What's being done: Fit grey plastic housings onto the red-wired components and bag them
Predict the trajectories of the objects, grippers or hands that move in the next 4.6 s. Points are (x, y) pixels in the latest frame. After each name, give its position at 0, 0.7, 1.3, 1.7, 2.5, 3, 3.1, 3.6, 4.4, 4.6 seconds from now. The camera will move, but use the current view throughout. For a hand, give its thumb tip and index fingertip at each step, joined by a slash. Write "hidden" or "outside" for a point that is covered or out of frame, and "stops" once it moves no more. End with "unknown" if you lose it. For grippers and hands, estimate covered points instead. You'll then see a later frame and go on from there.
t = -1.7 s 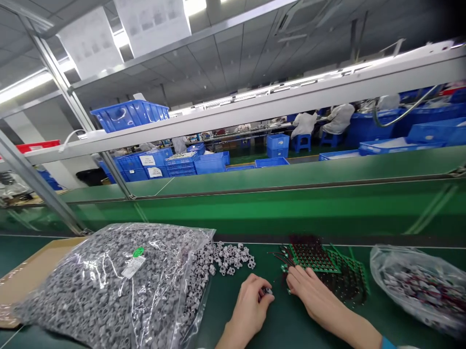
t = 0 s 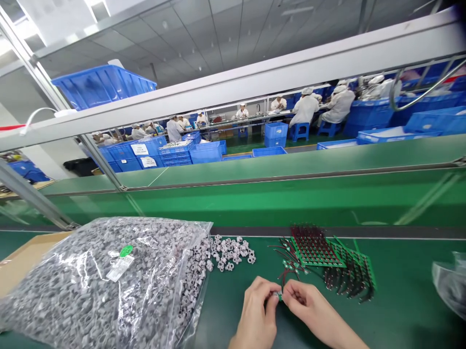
grey plastic housing: (276, 295) (274, 294) (285, 299) (287, 298) (286, 315) stops
grey plastic housing: hidden hidden hidden hidden hidden hidden (258, 268) (269, 281) (271, 286) (273, 288)
red-wired green component: (280, 296) (277, 295) (285, 299) (287, 297) (288, 317) stops
red-wired green component: hidden hidden hidden hidden hidden (288, 271) (288, 272) (274, 281) (278, 286) (277, 289)
right hand: (282, 297)/(291, 305) (279, 292)/(286, 304) (292, 308)/(289, 309) (289, 301)/(288, 306) (298, 277)/(303, 286) (297, 272)/(293, 277) (296, 272)/(293, 281) (275, 278)/(279, 292) (277, 280)/(285, 296) (275, 281)/(283, 296)

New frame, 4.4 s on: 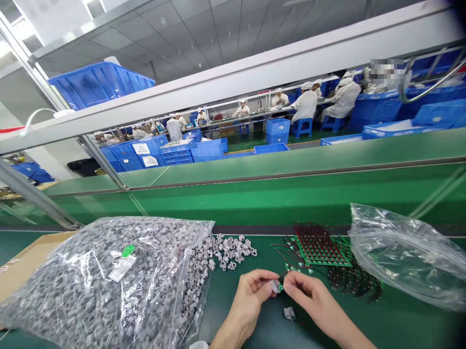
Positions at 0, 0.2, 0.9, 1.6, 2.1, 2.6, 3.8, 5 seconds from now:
grey plastic housing: (275, 287) (277, 289) (275, 287) (277, 290) (277, 296) (277, 307) (273, 310) (273, 310)
grey plastic housing: hidden hidden hidden hidden hidden hidden (273, 276) (280, 285)
red-wired green component: (281, 287) (280, 289) (280, 292) (279, 291) (280, 295) (278, 309) (272, 312) (272, 312)
red-wired green component: hidden hidden hidden hidden hidden hidden (290, 277) (342, 306)
left hand: (280, 286)/(277, 279) (279, 284)/(278, 281) (284, 290)/(277, 280) (274, 291)/(284, 284) (274, 299)/(288, 292) (270, 296)/(275, 293) (278, 280)/(281, 275) (270, 262)/(274, 263)
right hand: (280, 280)/(289, 297) (279, 281)/(287, 297) (279, 289)/(288, 298) (280, 284)/(286, 299) (282, 297)/(289, 307) (294, 263)/(288, 268) (293, 277)/(294, 283) (350, 308)/(349, 315)

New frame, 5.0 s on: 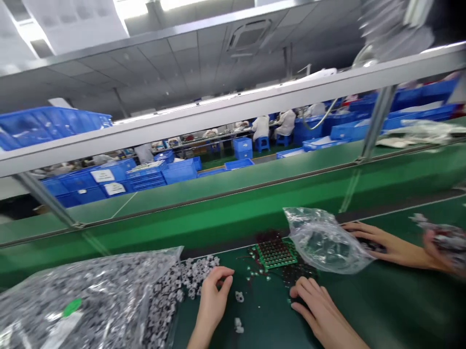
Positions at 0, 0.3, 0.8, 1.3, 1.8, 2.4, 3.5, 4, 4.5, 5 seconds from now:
grey plastic housing: (240, 297) (237, 296) (246, 302) (245, 299) (234, 292) (233, 291) (231, 293) (233, 303) (236, 302) (240, 306)
red-wired green component: (290, 301) (272, 298) (242, 292) (250, 285) (241, 291) (240, 294) (237, 294) (234, 301) (238, 301) (241, 304)
left hand: (230, 276)/(235, 276) (235, 305)/(241, 289) (230, 298)/(236, 292) (243, 305)/(250, 297) (234, 284)/(238, 289) (228, 280)/(233, 294) (234, 291)/(236, 285) (237, 295)/(242, 299) (239, 303)/(240, 298) (236, 311)/(245, 303)
right hand: (294, 300)/(296, 307) (275, 294)/(278, 308) (242, 288)/(247, 298) (250, 282)/(257, 293) (242, 289)/(247, 303) (241, 290)/(247, 305) (243, 297)/(239, 302) (243, 305)/(233, 309) (238, 298)/(245, 310) (245, 308)/(246, 318)

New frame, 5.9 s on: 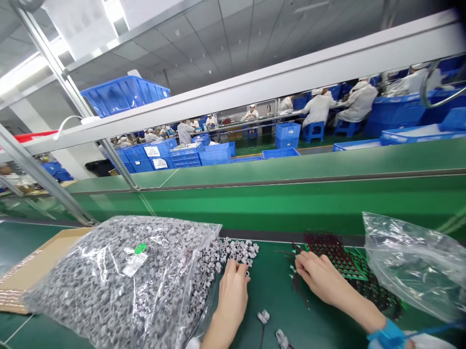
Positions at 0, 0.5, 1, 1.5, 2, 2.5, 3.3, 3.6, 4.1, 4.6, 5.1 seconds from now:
grey plastic housing: (247, 273) (266, 281) (277, 290) (277, 296) (283, 315) (286, 319) stops
grey plastic housing: hidden hidden hidden hidden hidden hidden (274, 290) (274, 292) (277, 292) (277, 295) (278, 308)
red-wired green component: hidden (282, 283) (280, 291) (279, 297) (285, 319) stops
red-wired green component: hidden hidden hidden hidden hidden hidden (278, 290) (278, 292) (281, 293) (279, 295) (280, 310)
left hand: (240, 277)/(248, 270) (273, 278)/(268, 276) (280, 286)/(279, 283) (277, 303)/(281, 295) (282, 319)/(286, 309) (239, 272)/(246, 269) (277, 288)/(271, 281) (280, 292)/(274, 286) (277, 295)/(281, 288) (276, 300)/(282, 295) (278, 311)/(283, 306)
right hand: (300, 264)/(302, 274) (284, 280)/(291, 294) (279, 289)/(290, 301) (280, 297)/(288, 308) (301, 277)/(298, 283) (310, 274)/(299, 280) (278, 287)/(283, 298) (278, 290)/(281, 299) (279, 287)/(288, 303) (280, 295)/(288, 307) (292, 271)/(290, 275)

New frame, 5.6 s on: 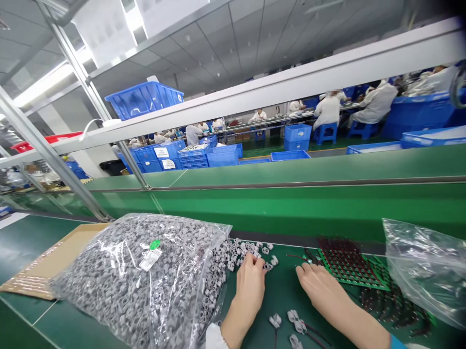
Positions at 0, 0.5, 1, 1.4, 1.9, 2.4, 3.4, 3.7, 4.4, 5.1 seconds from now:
grey plastic housing: hidden (263, 269) (267, 276) (274, 283) (276, 281) (281, 287) (284, 294) (287, 301) (283, 309) (283, 309)
grey plastic housing: hidden (269, 266) (269, 266) (269, 266) (269, 266) (269, 266) (269, 266) (269, 266) (271, 270) (283, 286)
red-wired green component: hidden hidden (282, 282) (280, 282) (281, 286) (285, 287) (287, 293) (288, 301) (285, 309) (285, 309)
red-wired green component: hidden hidden hidden hidden hidden hidden hidden hidden (303, 271) (288, 289)
left hand: (261, 271)/(269, 267) (268, 272)/(265, 264) (277, 274)/(273, 272) (280, 283)/(281, 278) (274, 289)/(283, 278) (281, 292)/(288, 282) (283, 299)/(291, 292) (285, 302)/(292, 296) (270, 276)/(276, 270) (287, 286)/(288, 282)
right hand: (312, 276)/(304, 282) (308, 274)/(300, 275) (283, 281)/(278, 285) (280, 281)/(282, 291) (279, 283)/(288, 295) (282, 285)/(291, 296) (288, 292)/(294, 306) (295, 284)/(298, 294) (307, 265)/(308, 274) (291, 281)/(297, 292)

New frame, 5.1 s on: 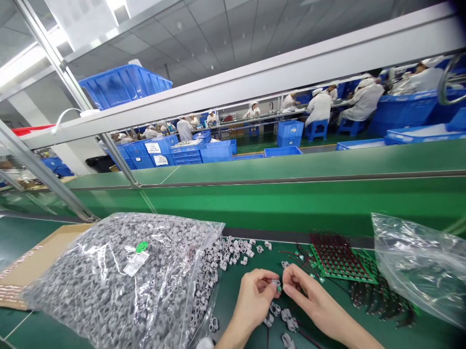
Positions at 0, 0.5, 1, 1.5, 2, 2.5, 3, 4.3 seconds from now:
grey plastic housing: (275, 285) (280, 288) (279, 289) (285, 299) (284, 296) (286, 298) (290, 307) (292, 311)
grey plastic housing: (285, 265) (285, 265) (285, 265) (285, 265) (285, 265) (285, 265) (285, 265) (289, 285)
red-wired green component: (280, 288) (283, 288) (282, 289) (287, 299) (287, 297) (288, 298) (290, 307) (292, 312)
left hand: (279, 285)/(280, 280) (278, 290)/(288, 284) (277, 294)/(283, 286) (282, 304)/(291, 300) (287, 301)/(294, 296) (284, 303)/(297, 296) (290, 311)/(295, 306) (290, 275)/(291, 280)
right hand: (284, 280)/(289, 291) (285, 279)/(293, 287) (284, 289)/(289, 298) (291, 300)/(295, 313) (289, 295)/(294, 307) (292, 300)/(299, 311) (306, 281)/(309, 291) (297, 281)/(296, 290)

